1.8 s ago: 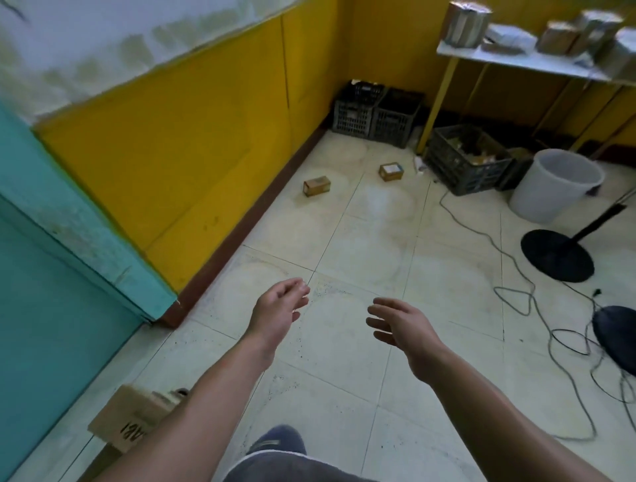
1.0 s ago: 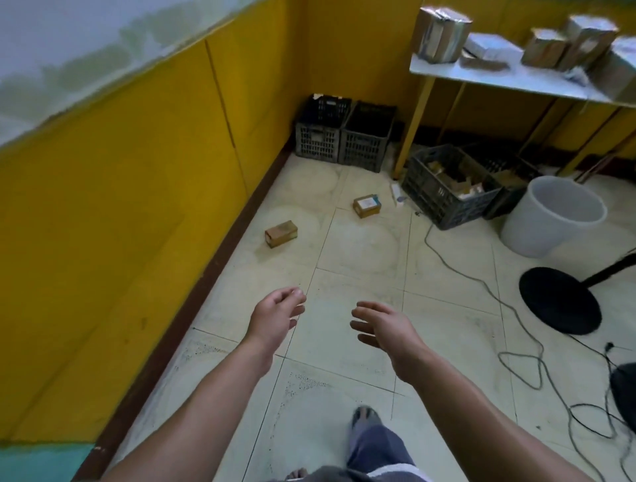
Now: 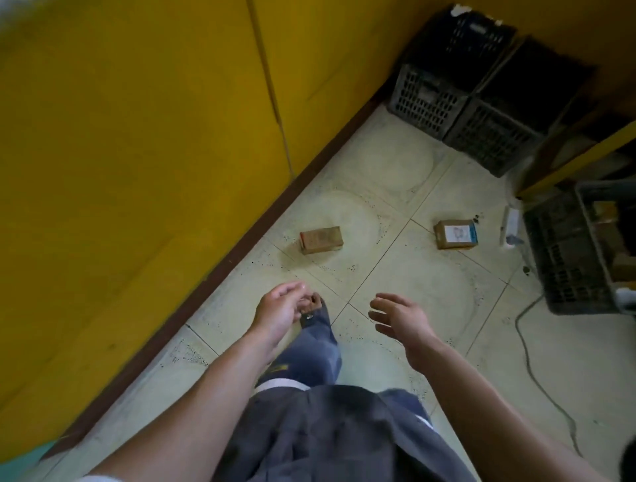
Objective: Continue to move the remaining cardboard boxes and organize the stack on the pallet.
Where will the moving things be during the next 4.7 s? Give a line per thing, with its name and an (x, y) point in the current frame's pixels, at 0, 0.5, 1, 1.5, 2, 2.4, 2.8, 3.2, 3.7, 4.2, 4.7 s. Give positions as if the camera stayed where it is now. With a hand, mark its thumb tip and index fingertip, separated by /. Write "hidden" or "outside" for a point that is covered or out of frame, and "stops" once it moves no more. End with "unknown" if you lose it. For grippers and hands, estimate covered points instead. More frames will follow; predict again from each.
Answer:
brown cardboard box with red edge: (321, 240) (321, 240) (321, 240) (321, 240) (326, 242) (322, 226) (323, 187) (320, 182) (310, 234) (255, 448) outside
left hand: (302, 284)/(306, 280) (303, 234)/(304, 235) (311, 243)/(309, 245) (312, 240)/(304, 243) (313, 242)/(310, 240) (308, 226)/(299, 219) (299, 197)/(290, 185) (292, 202)/(276, 184) (313, 293)/(278, 272) outside outside
right hand: (377, 300)/(372, 296) (356, 242)/(355, 243) (341, 244)/(342, 241) (339, 241)/(336, 240) (344, 240)/(342, 238) (341, 228)/(341, 219) (352, 188)/(354, 178) (362, 187)/(359, 174) (380, 214)/(365, 211) (322, 391)/(312, 405) outside

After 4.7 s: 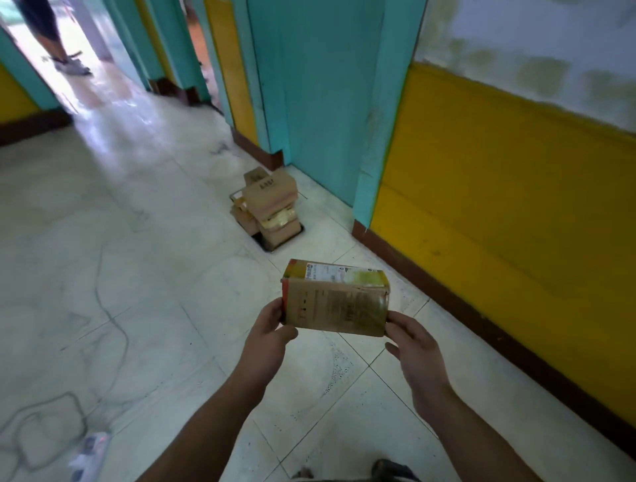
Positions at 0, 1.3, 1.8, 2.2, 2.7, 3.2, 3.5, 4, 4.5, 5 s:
brown cardboard box with red edge: (335, 298) (145, 130) (167, 110) (190, 114) (217, 150) (230, 165) (234, 171) (236, 172) (235, 168) (227, 153)
left hand: (292, 331)/(291, 297) (132, 160)/(134, 153) (153, 130)/(159, 127) (179, 128)/(183, 130) (206, 158)/(210, 157) (221, 176)/(226, 174) (225, 178)/(230, 178) (229, 179)/(233, 179) (227, 177)/(229, 175) (226, 162)/(229, 163)
right hand: (387, 320)/(381, 309) (186, 151)/(183, 145) (194, 134)/(190, 129) (208, 138)/(206, 133) (221, 170)/(223, 170) (228, 186)/(231, 178) (231, 188)/(236, 190) (235, 189)/(240, 193) (231, 189)/(233, 189) (225, 177)/(232, 181)

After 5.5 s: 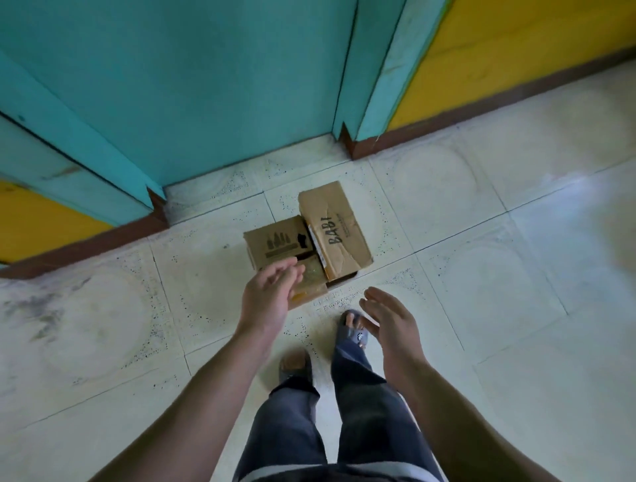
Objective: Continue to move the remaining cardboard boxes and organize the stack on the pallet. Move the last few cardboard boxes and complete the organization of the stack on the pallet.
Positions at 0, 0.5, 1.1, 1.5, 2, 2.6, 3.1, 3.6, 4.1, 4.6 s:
left hand: (292, 267)/(297, 258) (510, 269)/(520, 259) outside outside outside outside outside outside outside outside
right hand: (364, 305)/(364, 289) (567, 344)/(564, 324) outside outside outside outside outside outside outside outside

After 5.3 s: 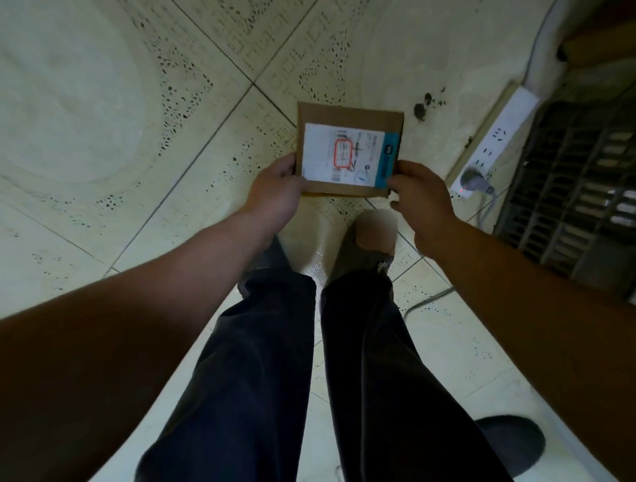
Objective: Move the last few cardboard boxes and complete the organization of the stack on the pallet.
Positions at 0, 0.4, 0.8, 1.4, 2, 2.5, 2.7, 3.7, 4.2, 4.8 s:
small cardboard box with white and blue label: (349, 150) (308, 38) hidden hidden hidden hidden hidden outside outside outside
left hand: (315, 179)/(321, 154) (160, 114)/(156, 0) unknown
right hand: (390, 185)/(381, 170) (435, 115)/(421, 53) unknown

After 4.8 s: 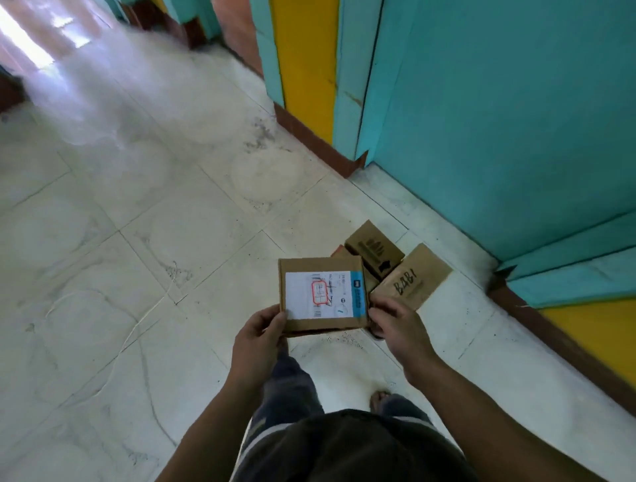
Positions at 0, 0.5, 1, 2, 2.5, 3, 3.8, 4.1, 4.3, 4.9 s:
small cardboard box with white and blue label: (323, 295) (327, 272) (351, 262) (376, 261) (379, 256) (379, 256) (379, 256) hidden hidden hidden
left hand: (281, 314)/(288, 309) (293, 246)/(293, 242) (336, 233)/(340, 233) (357, 236)/(363, 235) (346, 240)/(353, 239) (316, 258)/(323, 256) (295, 297)/(301, 297) (303, 303)/(307, 303) (306, 306)/(309, 306) (309, 300)/(310, 295)
right hand: (370, 308)/(363, 295) (357, 275)/(355, 265) (376, 264)/(374, 255) (385, 265)/(381, 259) (375, 276)/(373, 267) (346, 293)/(351, 286) (315, 327)/(322, 320) (313, 324)/(319, 318) (315, 322)/(320, 316) (326, 323)/(330, 322)

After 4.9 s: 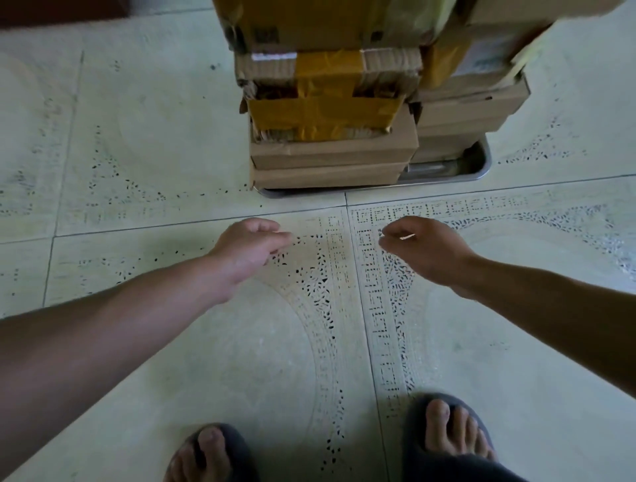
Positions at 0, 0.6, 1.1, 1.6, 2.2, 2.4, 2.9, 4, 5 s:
left hand: (295, 234)/(284, 228) (288, 186)/(269, 160) (286, 186)/(268, 162) (290, 181)/(270, 168) (291, 179)/(270, 171) (290, 178)/(271, 171) (290, 178)/(270, 172) (291, 181)/(271, 173) (283, 178)/(255, 123)
right hand: (378, 234)/(378, 229) (391, 187)/(406, 170) (377, 179)/(385, 167) (373, 181)/(386, 173) (373, 176)/(390, 173) (373, 177)/(392, 173) (379, 177)/(392, 178) (382, 176)/(392, 183) (389, 164)/(400, 158)

